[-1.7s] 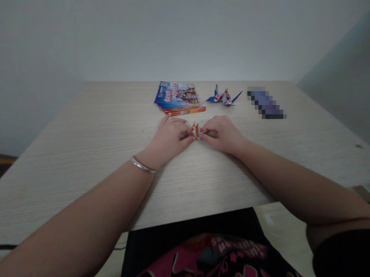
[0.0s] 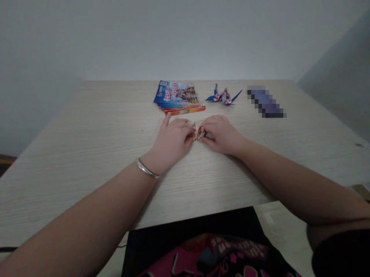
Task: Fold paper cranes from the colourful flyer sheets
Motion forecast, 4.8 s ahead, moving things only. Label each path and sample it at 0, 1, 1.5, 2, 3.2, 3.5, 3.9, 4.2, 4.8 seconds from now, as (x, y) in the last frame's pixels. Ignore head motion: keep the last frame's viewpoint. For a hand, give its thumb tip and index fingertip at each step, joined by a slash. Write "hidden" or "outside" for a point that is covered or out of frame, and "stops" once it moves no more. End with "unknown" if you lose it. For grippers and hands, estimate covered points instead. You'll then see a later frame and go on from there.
left hand: (191, 137)/(193, 139) (194, 137)/(191, 139) (195, 136)/(194, 133) (194, 135)/(194, 124) (197, 135)/(196, 130) (195, 136)/(194, 130) (196, 137)/(194, 130) (196, 137)/(195, 130) (196, 136)/(194, 125)
right hand: (201, 139)/(200, 137) (198, 131)/(200, 131) (197, 132)/(197, 126) (198, 130)/(197, 125) (199, 132)/(201, 134) (198, 133)/(201, 132) (200, 138)/(201, 133) (200, 135)/(202, 134) (199, 134)/(198, 126)

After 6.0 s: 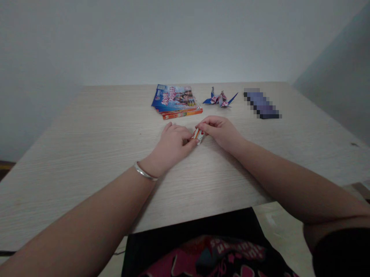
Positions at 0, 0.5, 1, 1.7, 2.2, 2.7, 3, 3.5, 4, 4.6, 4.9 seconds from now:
orange and white paper crane: (198, 135) (194, 122) (196, 124) (195, 124) (195, 126) (194, 126) (194, 127) (195, 131) (194, 137) (197, 139) (191, 133)
left hand: (198, 141)/(189, 149) (190, 131)/(189, 136) (194, 133)/(195, 131) (193, 134)/(193, 130) (191, 134)/(192, 125) (191, 134)/(192, 131) (191, 132)/(193, 133) (194, 134)/(192, 138) (191, 132)/(193, 132) (198, 135)/(196, 135) (191, 131)/(189, 131)
right hand: (195, 125)/(197, 129) (194, 133)/(201, 129) (193, 130)/(198, 131) (193, 133)/(198, 131) (194, 134)/(200, 132) (193, 135)/(198, 131) (192, 137)/(199, 133) (194, 133)/(199, 132) (192, 135)/(198, 134) (195, 128)/(199, 129) (191, 140)/(196, 135)

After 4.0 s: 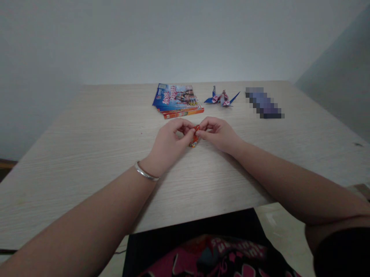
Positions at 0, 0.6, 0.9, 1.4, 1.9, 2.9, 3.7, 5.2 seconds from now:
orange and white paper crane: (195, 136) (198, 139) (192, 133) (191, 136) (195, 129) (195, 135) (196, 141) (192, 144)
left hand: (193, 131)/(194, 132) (199, 135)/(197, 135) (192, 130)/(191, 130) (190, 125)/(188, 132) (193, 136)/(190, 140) (198, 135)/(200, 136) (198, 142)/(197, 140) (197, 140)/(195, 143)
right hand: (193, 134)/(200, 133) (197, 128)/(201, 129) (192, 139)/(197, 134) (191, 145)/(196, 143) (194, 141)/(201, 138) (198, 135)/(199, 124) (200, 135)/(196, 133) (199, 138)/(199, 141)

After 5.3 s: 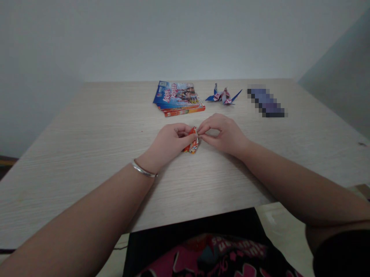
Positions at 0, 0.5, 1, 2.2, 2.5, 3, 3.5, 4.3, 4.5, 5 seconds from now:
orange and white paper crane: (193, 142) (193, 141) (193, 138) (192, 137) (192, 137) (192, 136) (196, 129) (195, 132) (196, 133) (196, 129)
left hand: (198, 137)/(195, 141) (198, 136)/(196, 139) (197, 134)/(194, 137) (198, 131)/(192, 138) (197, 130)/(193, 135) (198, 127)/(196, 133) (195, 133)/(189, 140) (192, 129)/(194, 129) (196, 130)/(195, 126) (199, 130)/(193, 130)
right hand: (199, 135)/(200, 139) (200, 137)/(201, 139) (196, 136)/(199, 137) (191, 141)/(198, 139) (192, 140)/(198, 141) (193, 141)/(202, 144) (195, 138)/(202, 140) (197, 128)/(199, 130) (198, 129)/(200, 131) (199, 131)/(200, 134)

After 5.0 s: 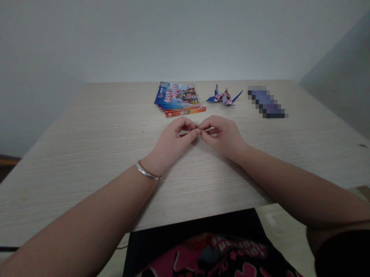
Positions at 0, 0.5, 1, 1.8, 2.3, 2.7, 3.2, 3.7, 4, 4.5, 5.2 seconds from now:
orange and white paper crane: (197, 131) (198, 129) (198, 126) (198, 129) (199, 128) (199, 127) (199, 126) stops
left hand: (200, 132)/(194, 131) (192, 126)/(189, 128) (187, 124)/(179, 119) (197, 128)/(191, 137) (198, 125)/(190, 135) (201, 124)/(193, 132) (200, 123)/(195, 130) (200, 122)/(195, 129) (200, 121)/(194, 129) (200, 122)/(196, 127) (196, 123)/(197, 126)
right hand: (200, 133)/(201, 136) (201, 126)/(205, 127) (198, 123)/(204, 124) (195, 125)/(201, 125) (198, 123)/(200, 124) (201, 122)/(200, 122) (202, 119)/(199, 120) (202, 118)/(201, 121) (202, 117)/(201, 121) stops

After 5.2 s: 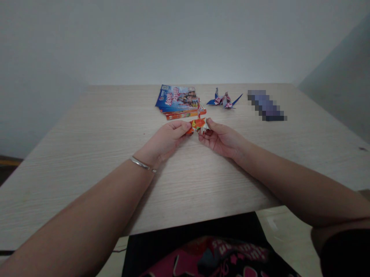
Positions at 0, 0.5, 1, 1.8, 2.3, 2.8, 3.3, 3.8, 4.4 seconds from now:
orange and white paper crane: (198, 125) (199, 124) (196, 123) (199, 123) (202, 121) (202, 118) (200, 115) (197, 112) (215, 119)
left hand: (194, 124)/(196, 127) (197, 123)/(196, 127) (192, 117)/(194, 122) (194, 130)/(197, 130) (192, 126)/(192, 127) (192, 125)/(191, 124) (188, 120)/(188, 122) (185, 119)/(185, 122) (196, 128)/(200, 129)
right hand: (201, 116)/(201, 122) (203, 115)/(202, 121) (207, 118)/(200, 120) (210, 120)/(205, 121) (213, 118)/(210, 119) (215, 116)/(213, 120) (216, 113)/(213, 117) (219, 105)/(221, 114) (217, 115)/(224, 119)

